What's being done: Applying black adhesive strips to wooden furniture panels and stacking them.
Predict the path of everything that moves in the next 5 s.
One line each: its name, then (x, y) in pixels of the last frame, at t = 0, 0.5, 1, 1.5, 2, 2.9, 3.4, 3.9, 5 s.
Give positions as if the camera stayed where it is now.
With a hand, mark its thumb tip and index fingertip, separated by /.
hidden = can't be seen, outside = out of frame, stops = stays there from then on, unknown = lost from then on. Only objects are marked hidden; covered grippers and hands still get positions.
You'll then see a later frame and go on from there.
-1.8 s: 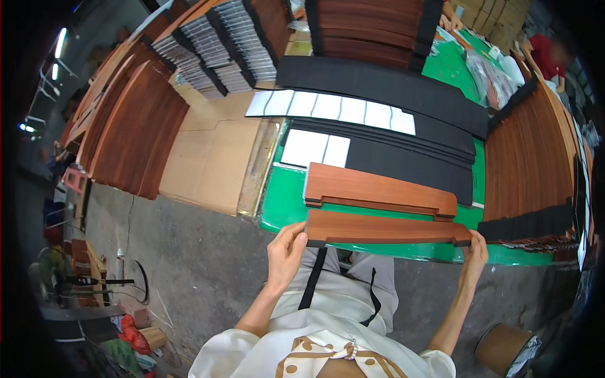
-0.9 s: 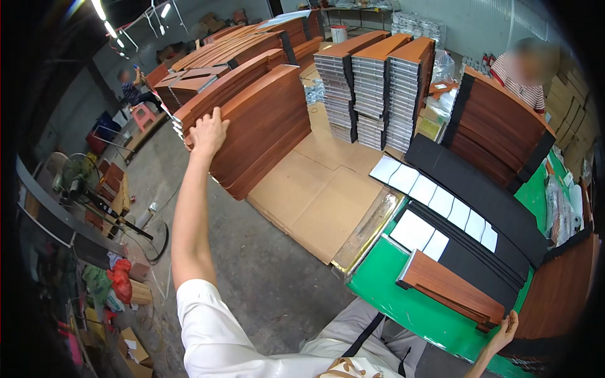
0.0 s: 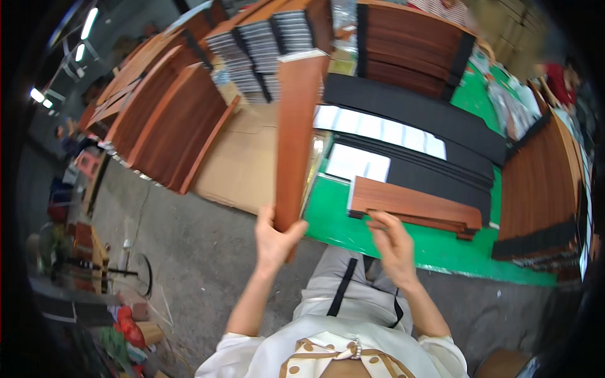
reddish-brown wooden panel: (295, 146) (415, 204) (418, 240) (421, 231) stops
short black adhesive strip: hidden hidden hidden hidden (442, 144) (449, 143) (414, 224) (371, 229) (369, 228)
left hand: (299, 222)/(283, 201) (391, 291)/(401, 267) (363, 242)/(361, 228) (347, 205)/(345, 187) (408, 176)/(414, 157) (406, 177)/(410, 160) (361, 202)/(363, 189) (361, 238)/(360, 221) (363, 237)/(362, 222)
right hand: (375, 234)/(373, 215) (402, 258)/(410, 232) (429, 254)/(427, 238) (453, 189)/(453, 189) (439, 149)/(439, 143) (453, 140)/(448, 144) (416, 229)/(411, 222) (373, 237)/(378, 224) (375, 234)/(377, 223)

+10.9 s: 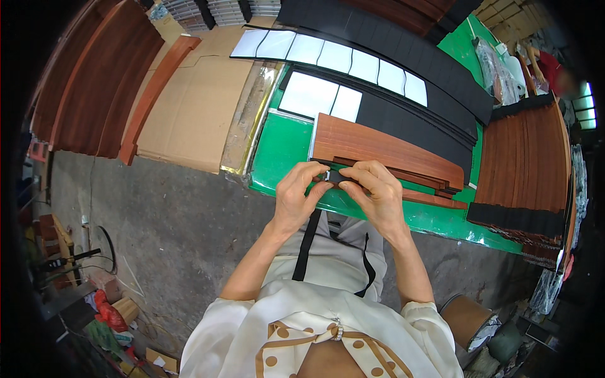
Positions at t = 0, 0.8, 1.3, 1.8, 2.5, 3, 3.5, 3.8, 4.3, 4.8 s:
short black adhesive strip: (336, 177) (344, 186) (340, 182) stops
long black adhesive strip: hidden hidden (362, 129) (362, 129) (362, 129) (372, 129) (429, 139) (437, 193) (435, 231) (460, 205)
left hand: (328, 185)/(325, 168) (315, 192)/(334, 183) (307, 199)/(319, 180) (341, 145)/(339, 131) (346, 160)/(335, 137) (346, 156)/(335, 136) (380, 154)/(397, 127) (410, 195)/(429, 185) (421, 230)/(434, 226) (440, 211)/(447, 198)
right hand: (343, 187)/(345, 173) (350, 193)/(348, 182) (433, 150)/(428, 142) (363, 133)/(351, 126) (364, 140)/(351, 129) (369, 144)/(370, 130) (455, 164)/(437, 139) (458, 210)/(436, 187) (430, 239)/(442, 225) (460, 213)/(464, 202)

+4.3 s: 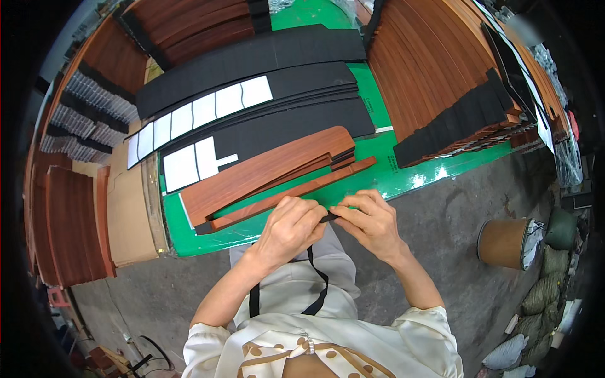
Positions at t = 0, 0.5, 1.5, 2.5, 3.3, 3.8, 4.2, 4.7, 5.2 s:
long black adhesive strip: (330, 215) (365, 164) hidden (356, 169) (356, 169) (355, 168) (360, 166) stops
left hand: (318, 221)/(321, 213) (348, 184)/(345, 167) unknown
right hand: (342, 222)/(338, 204) (376, 170)/(371, 157) unknown

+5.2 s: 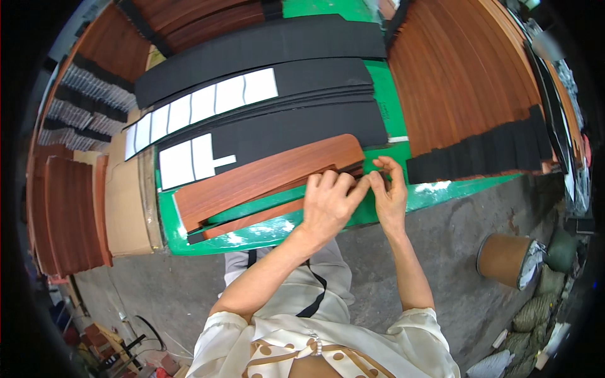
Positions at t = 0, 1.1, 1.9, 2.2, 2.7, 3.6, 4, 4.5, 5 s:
reddish-brown wooden panel: (285, 208) (273, 212) (258, 173) stops
reddish-brown wooden panel: (100, 210) (100, 210) (97, 207) (107, 196) (134, 221) (282, 214) (273, 219) stops
short black adhesive strip: (196, 238) (220, 254) (237, 211) (237, 211) hidden hidden hidden hidden hidden
long black adhesive strip: (369, 180) (382, 203) (350, 177) stops
left hand: (355, 193)/(366, 179) (202, 261)/(195, 252) (111, 219)/(100, 215) (117, 221)/(105, 219) (185, 255)/(166, 243) (225, 237)/(212, 227) (216, 244)/(200, 228) (188, 175)/(191, 162) (203, 167)/(202, 160)
right hand: (374, 172)/(378, 160) (403, 181)/(396, 174) (410, 147)/(411, 134) (409, 152)/(409, 141) (183, 269)/(172, 230) (308, 214)/(301, 201) (296, 219)/(286, 200) (243, 153)/(224, 155) (249, 147)/(235, 146)

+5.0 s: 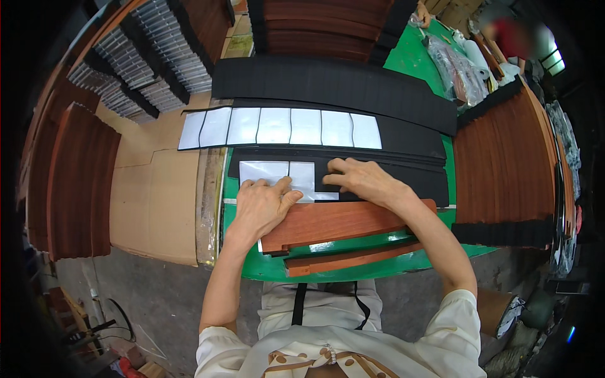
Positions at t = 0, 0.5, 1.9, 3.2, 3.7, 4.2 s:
long black adhesive strip: (326, 188) (328, 187) (423, 287) (432, 251) (428, 251) (427, 251)
left hand: (296, 193)/(286, 183) (299, 190)/(292, 185) (398, 286)/(409, 281) (410, 255)/(413, 243) stops
right hand: (342, 185)/(328, 180) (331, 190)/(323, 184) (422, 274)/(426, 254) (429, 254)/(432, 242) (427, 253)/(429, 243) unknown

